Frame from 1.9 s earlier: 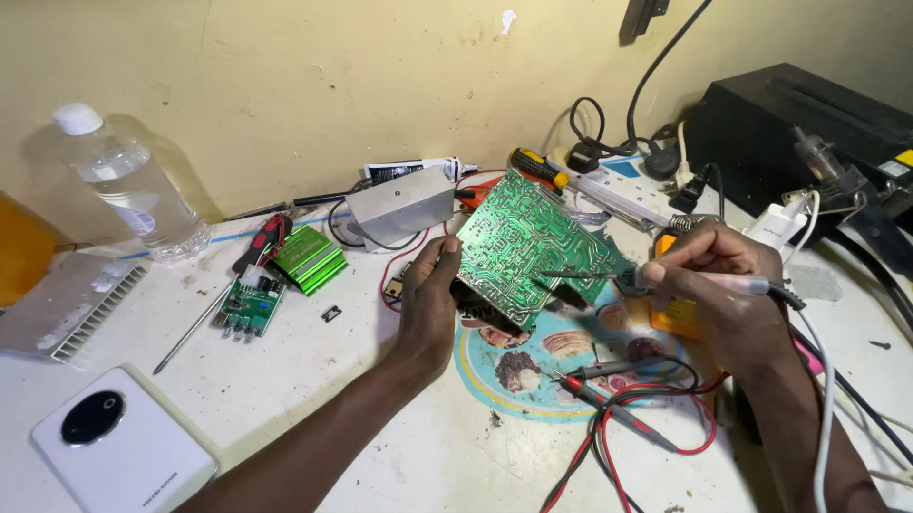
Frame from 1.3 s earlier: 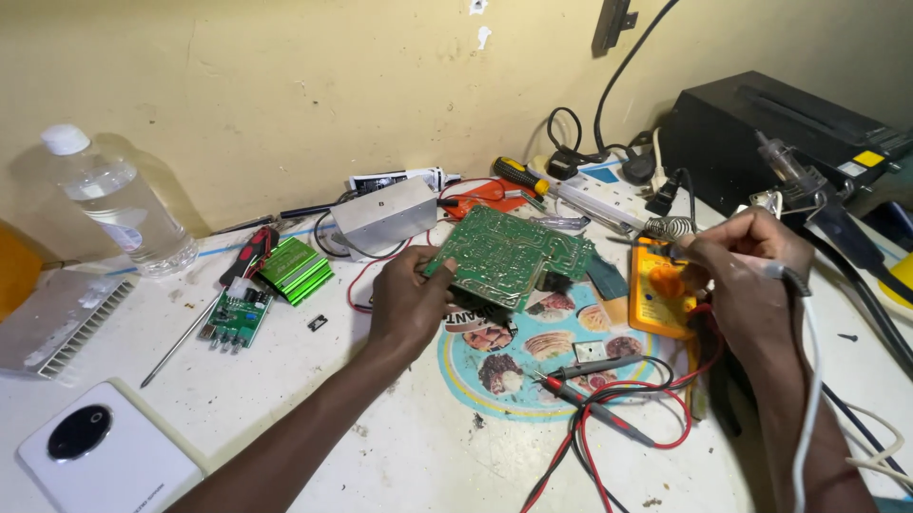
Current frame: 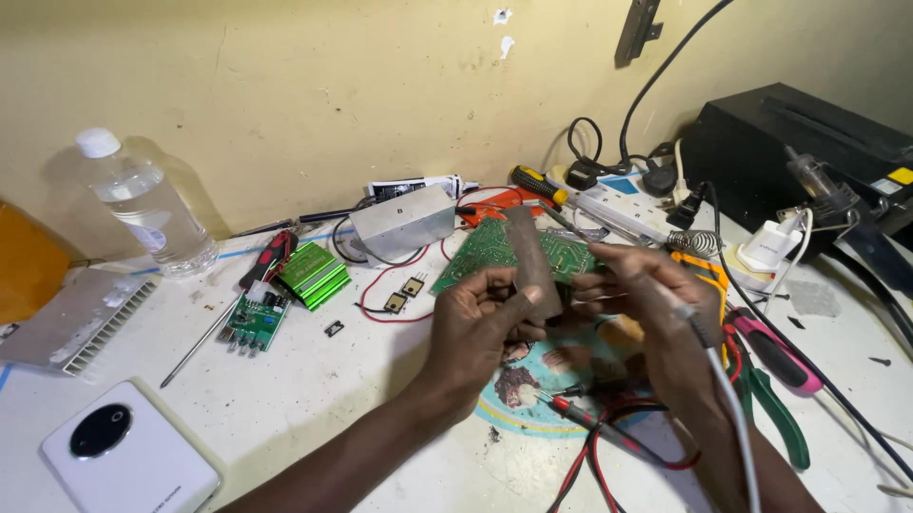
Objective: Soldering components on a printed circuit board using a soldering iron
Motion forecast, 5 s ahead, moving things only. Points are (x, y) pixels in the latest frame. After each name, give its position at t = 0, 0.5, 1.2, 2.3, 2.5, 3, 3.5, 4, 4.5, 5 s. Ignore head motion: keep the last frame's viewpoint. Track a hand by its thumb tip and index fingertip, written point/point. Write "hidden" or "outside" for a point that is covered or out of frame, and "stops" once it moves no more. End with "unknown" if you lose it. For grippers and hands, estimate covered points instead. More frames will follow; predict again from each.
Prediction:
soldering iron: (635, 276) (667, 274) (710, 265) (629, 288) (623, 293) (643, 300) (646, 303) (637, 304) (631, 312) (627, 314)
teal and brown sandpaper strip: (532, 264) (517, 274) (519, 270) (451, 238) hidden hidden hidden hidden hidden hidden
left hand: (540, 291)/(534, 282) (530, 300)/(525, 276) (526, 306)/(518, 268) (516, 309)/(466, 241) (508, 332)/(460, 243) (500, 315)/(476, 255) (477, 300)/(469, 227) stops
right hand: (621, 259)/(594, 249) (658, 274)/(661, 264) (707, 265)/(716, 257) (616, 284)/(625, 276) (604, 285)/(614, 271) (631, 295)/(650, 293) (635, 298)/(649, 295) (618, 302)/(640, 296) (613, 314)/(628, 309) (610, 311)/(628, 310)

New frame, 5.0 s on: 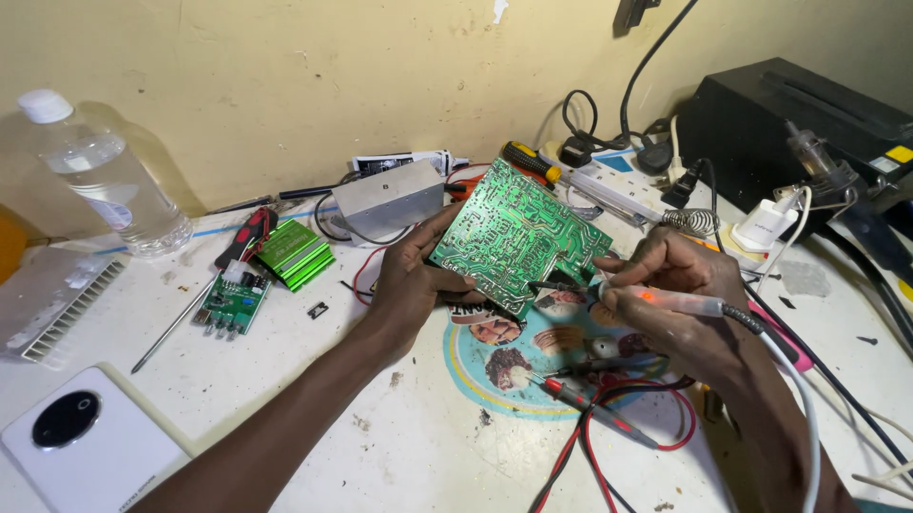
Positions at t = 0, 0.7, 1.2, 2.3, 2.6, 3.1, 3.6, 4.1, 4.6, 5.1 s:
soldering iron: (628, 295) (624, 296) (616, 276) (594, 294) (595, 294) (595, 295) (599, 292) stops
right hand: (610, 292)/(629, 291) (602, 296)/(618, 297) (598, 274)/(611, 270) (574, 303)/(587, 280) (573, 299)/(587, 280) (576, 299)/(591, 281) (580, 294)/(591, 279) (582, 295)/(595, 277) (579, 298)/(591, 271) (589, 292)/(602, 268)

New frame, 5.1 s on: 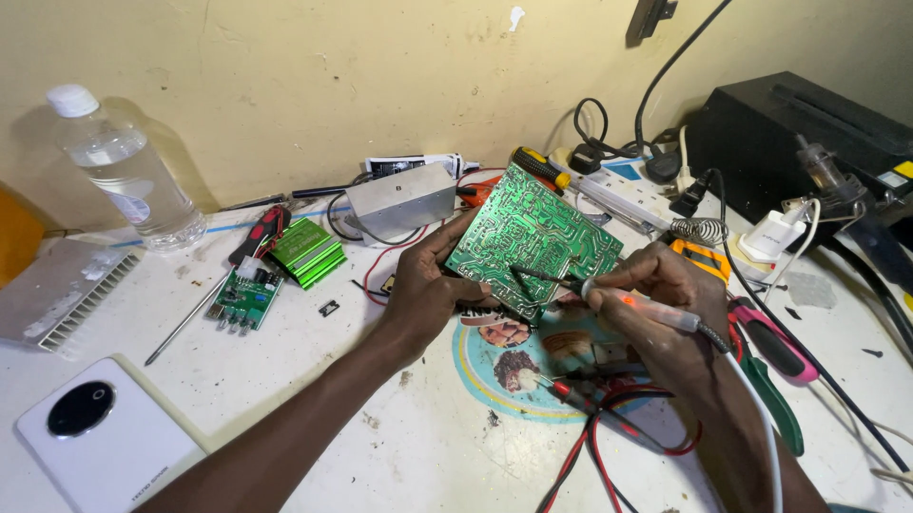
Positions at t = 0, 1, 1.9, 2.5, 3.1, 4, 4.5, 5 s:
large green printed circuit board: (528, 239) (530, 241) (532, 242) (543, 233) (586, 218) (543, 229) (549, 221) (608, 207)
soldering iron: (611, 295) (605, 286) (616, 283) (581, 274) (653, 253) (580, 284) (601, 273) (668, 254)
left hand: (493, 289)/(480, 212) (497, 290)/(484, 209) (501, 294)/(487, 211) (499, 256)/(495, 215) (543, 233)/(563, 211) (501, 280)/(515, 245) (428, 253)/(434, 248) (468, 280)/(477, 282)
right hand: (599, 297)/(612, 274) (584, 283)/(593, 267) (614, 276)/(616, 270) (540, 308)/(551, 255) (619, 252)/(631, 226) (555, 299)/(553, 265) (581, 294)/(579, 253) (640, 246)/(648, 221)

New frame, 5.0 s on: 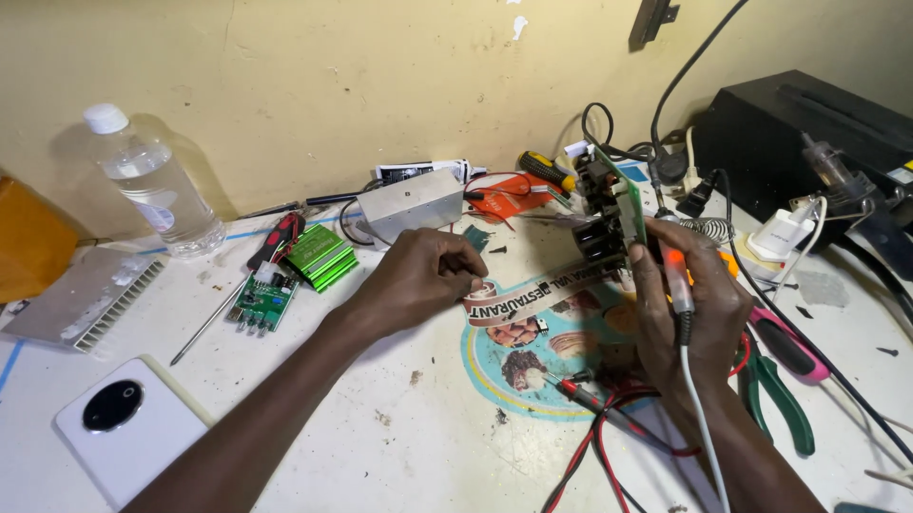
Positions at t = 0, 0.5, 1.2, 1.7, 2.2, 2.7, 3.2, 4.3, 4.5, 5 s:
large green printed circuit board: (611, 208) (547, 239) (498, 190) (485, 196) (588, 288) (572, 280) (571, 279) (570, 285) stops
soldering iron: (671, 254) (579, 292) (747, 245) (716, 246) (643, 257) (592, 274) (591, 280) (588, 274) (625, 255) (664, 240)
teal and brown sandpaper strip: (475, 239) (475, 239) (475, 239) (475, 239) (475, 239) (464, 253) (453, 238) (449, 246) stops
left hand: (476, 282)/(484, 283) (552, 288)/(542, 257) (437, 196)/(453, 185) (429, 197)/(444, 188) (559, 277)/(575, 272) (461, 291)/(460, 259) (435, 264)/(452, 239) (424, 287)/(421, 297) (439, 292)/(423, 296) (498, 285)/(513, 287)
right hand: (642, 246)/(649, 221) (546, 310)/(554, 271) (753, 218)/(724, 222) (724, 222)/(690, 234) (600, 312)/(609, 237) (565, 321)/(562, 259) (560, 322)/(558, 264) (554, 327)/(559, 252) (589, 288)/(595, 235) (658, 243)/(658, 226)

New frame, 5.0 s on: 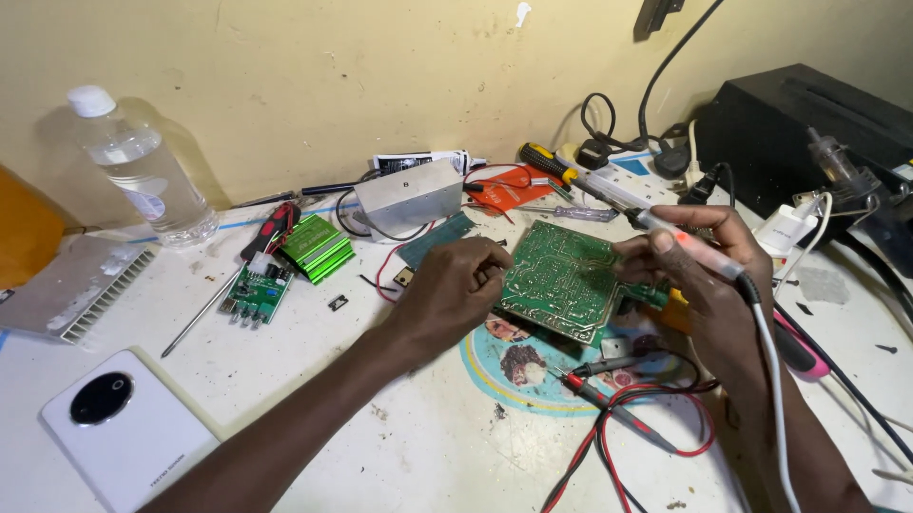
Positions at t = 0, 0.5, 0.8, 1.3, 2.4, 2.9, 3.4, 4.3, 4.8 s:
soldering iron: (665, 232) (659, 237) (648, 264) (649, 279) (639, 283) (639, 285) (637, 282) (632, 269) (641, 271)
left hand: (495, 278)/(509, 280) (501, 277)/(508, 282) (506, 280)/(511, 279) (503, 280)/(518, 274) (498, 284)/(516, 274) (499, 286)/(517, 274) (502, 281)/(516, 276) (503, 292)/(516, 290) (507, 295)/(521, 292)
right hand: (658, 235)/(658, 218) (652, 241)/(649, 225) (654, 251)/(655, 263) (641, 276)/(641, 275) (631, 282)/(633, 276) (633, 285)/(635, 278) (633, 284)/(629, 272) (647, 259)/(637, 255) (646, 267)/(636, 261)

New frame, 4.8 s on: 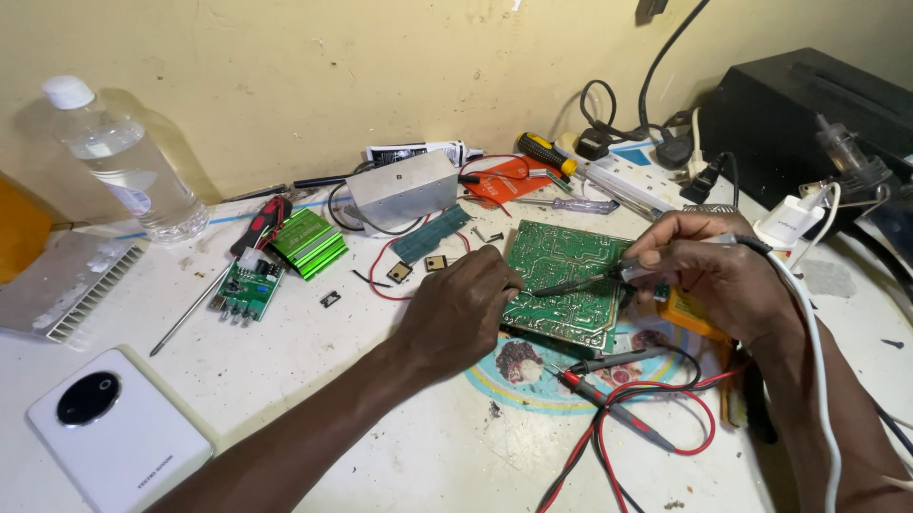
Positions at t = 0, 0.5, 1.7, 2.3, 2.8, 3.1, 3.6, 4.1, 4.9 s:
large green printed circuit board: (565, 282) (565, 282) (536, 254) stops
soldering iron: (642, 268) (642, 272) (631, 256) (632, 260) (629, 259) stops
left hand: (504, 293)/(518, 289) (504, 281)/(486, 262) (495, 277)/(478, 229) (499, 280)/(495, 245) (493, 288)/(492, 253) (490, 288)/(491, 252) (492, 285)/(493, 253) (491, 289)/(493, 254) (484, 292)/(493, 256)
right hand: (648, 263)/(637, 257) (648, 271)/(638, 264) (643, 257)/(630, 247) (638, 265)/(632, 251) (638, 266)/(630, 250) (638, 263)/(630, 248) (625, 281)/(624, 256) (633, 260)/(624, 254) (626, 266)/(619, 251)

